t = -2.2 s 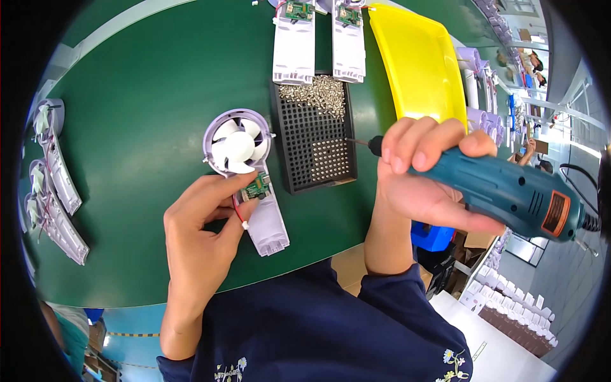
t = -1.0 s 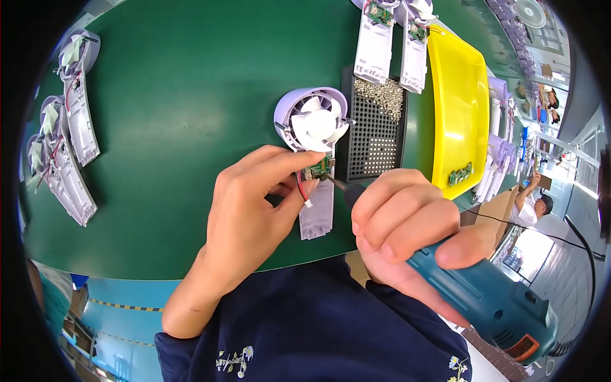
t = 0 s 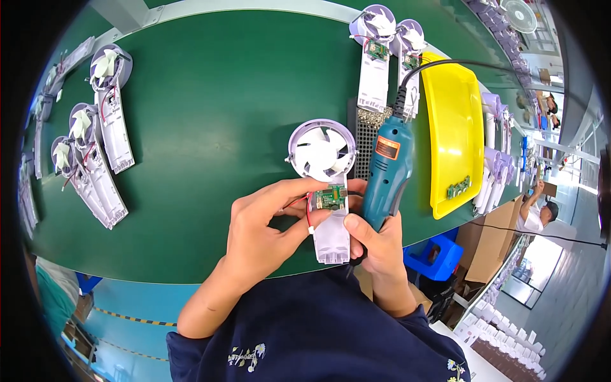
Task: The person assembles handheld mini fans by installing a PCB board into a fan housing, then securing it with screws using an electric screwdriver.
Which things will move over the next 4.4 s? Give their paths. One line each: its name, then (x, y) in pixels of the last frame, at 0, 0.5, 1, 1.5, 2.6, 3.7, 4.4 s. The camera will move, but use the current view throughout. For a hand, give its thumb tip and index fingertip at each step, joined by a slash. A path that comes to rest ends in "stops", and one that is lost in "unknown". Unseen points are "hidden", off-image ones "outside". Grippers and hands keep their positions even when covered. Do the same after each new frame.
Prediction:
teal electric screwdriver: (387, 180) (393, 181) (360, 68) (472, 153) (451, 182) (373, 198) (341, 199)
lavender mini fan housing: (327, 185) (330, 188) (316, 66) (302, 37) (322, 41) (337, 41) (337, 41)
left hand: (320, 214)/(321, 181) (326, 214)/(323, 185) (301, 82)/(298, 53) (288, 39)/(288, 25) (314, 50)/(313, 32) (291, 245)/(302, 198) (282, 248)/(304, 210)
right hand: (345, 218)/(346, 184) (348, 220)/(352, 200) (331, 79)/(332, 77) (453, 165)/(444, 161) (443, 195)/(452, 188) (305, 230)/(326, 198) (298, 240)/(306, 190)

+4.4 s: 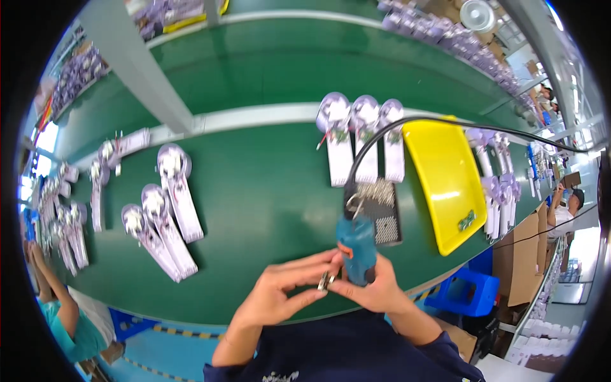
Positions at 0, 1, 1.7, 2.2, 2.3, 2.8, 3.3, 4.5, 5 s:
teal electric screwdriver: (358, 253) (365, 243) (354, 245) (359, 247) (361, 248) (340, 251) (314, 260) (332, 227) (329, 225)
lavender mini fan housing: (179, 190) (179, 190) (179, 191) (270, 252) (287, 267) (291, 258) (297, 261) (298, 255) (294, 255)
small green circuit board: (326, 281) (325, 265) (327, 263) (333, 265) (335, 266) (322, 264) hidden (300, 266) (297, 264)
left hand: (320, 293)/(333, 264) (316, 274)/(302, 240) (188, 202)/(187, 197) (273, 266)/(275, 260) (294, 278)/(295, 274) (278, 256)/(277, 249) (283, 262)/(278, 255) (295, 275)/(293, 257) (294, 276)/(288, 257)
right hand: (331, 286)/(333, 251) (336, 277)/(343, 244) (332, 277)/(337, 252) (339, 279)/(344, 254) (339, 279)/(344, 255) (324, 279)/(330, 256) (316, 279)/(312, 254) (307, 266)/(318, 253) (304, 263)/(314, 244)

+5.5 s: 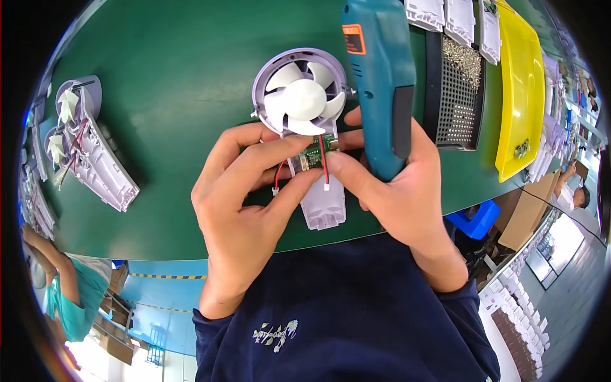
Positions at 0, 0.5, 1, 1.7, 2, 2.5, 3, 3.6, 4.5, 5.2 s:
teal electric screwdriver: (384, 91) (388, 95) (382, 79) (389, 84) (391, 85) (393, 83) (385, 77) (381, 83) (374, 81) (379, 88)
left hand: (310, 173)/(299, 140) (312, 171)/(302, 139) (310, 167)/(302, 134) (301, 172)/(295, 139) (303, 169)/(295, 138) (302, 168)/(296, 136) (290, 146)/(276, 135) (294, 154)/(279, 148) (267, 147)/(246, 121) (296, 163)/(284, 157)
right hand: (334, 156)/(351, 124) (334, 160)/(353, 116) (327, 145)/(353, 125) (328, 150)/(353, 110) (325, 147)/(351, 108) (326, 145)/(352, 107) (321, 146)/(349, 107) (322, 153)/(349, 110) (321, 149)/(345, 110) (325, 155)/(350, 129)

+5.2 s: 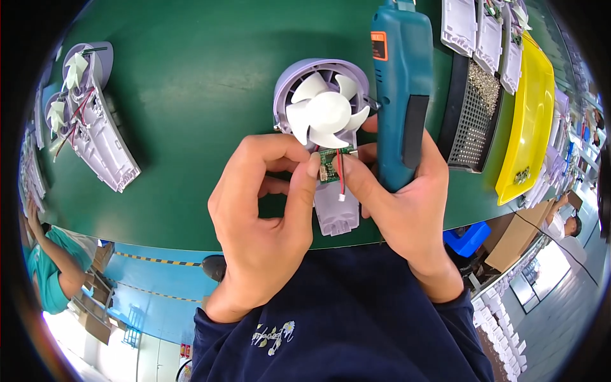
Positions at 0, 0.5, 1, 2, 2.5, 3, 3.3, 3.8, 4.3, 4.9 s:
teal electric screwdriver: (402, 100) (404, 98) (392, 97) (383, 110) (396, 97) (397, 97) (400, 98) (396, 96) (393, 87) (567, 225)
lavender mini fan housing: (330, 147) (327, 143) (324, 142) (319, 144) (330, 144) (327, 145) (327, 144) (329, 142) (328, 137) (382, 131)
small green circuit board: (335, 163) (331, 161) (329, 158) (326, 160) (333, 158) (334, 159) (333, 159) (333, 158) (333, 154) (382, 146)
left hand: (309, 164)/(299, 157) (320, 178)/(321, 145) (317, 174)/(320, 141) (316, 175)/(311, 142) (325, 173)/(323, 140) (321, 180)/(308, 151) (320, 180)/(308, 152) (328, 177)/(319, 146) (329, 172)/(321, 134) (372, 160)/(378, 127)
right hand: (340, 160)/(366, 137) (348, 157)/(368, 130) (356, 161)/(365, 128) (347, 177)/(351, 141) (349, 167)/(368, 125) (343, 170)/(367, 128) (342, 170)/(368, 124) (344, 163)/(367, 127) (348, 150)/(367, 121) (560, 278)/(588, 206)

